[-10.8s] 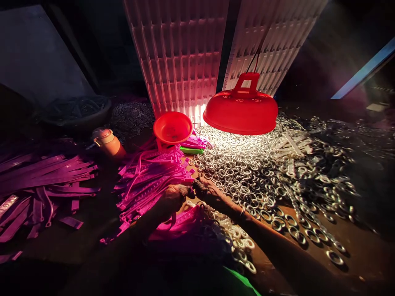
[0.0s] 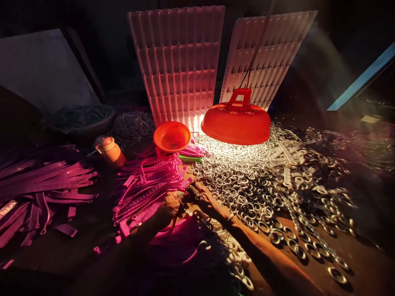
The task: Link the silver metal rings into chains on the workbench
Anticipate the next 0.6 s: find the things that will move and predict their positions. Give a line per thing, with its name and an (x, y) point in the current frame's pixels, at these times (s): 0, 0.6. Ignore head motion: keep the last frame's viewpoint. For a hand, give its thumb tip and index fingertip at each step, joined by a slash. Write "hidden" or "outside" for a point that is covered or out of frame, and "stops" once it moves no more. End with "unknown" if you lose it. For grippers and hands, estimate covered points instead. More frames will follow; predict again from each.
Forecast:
small silver metal ring: (186, 196) (204, 250)
left hand: (186, 196)/(188, 201) (203, 241)/(198, 262)
right hand: (188, 192)/(189, 195) (211, 271)/(202, 248)

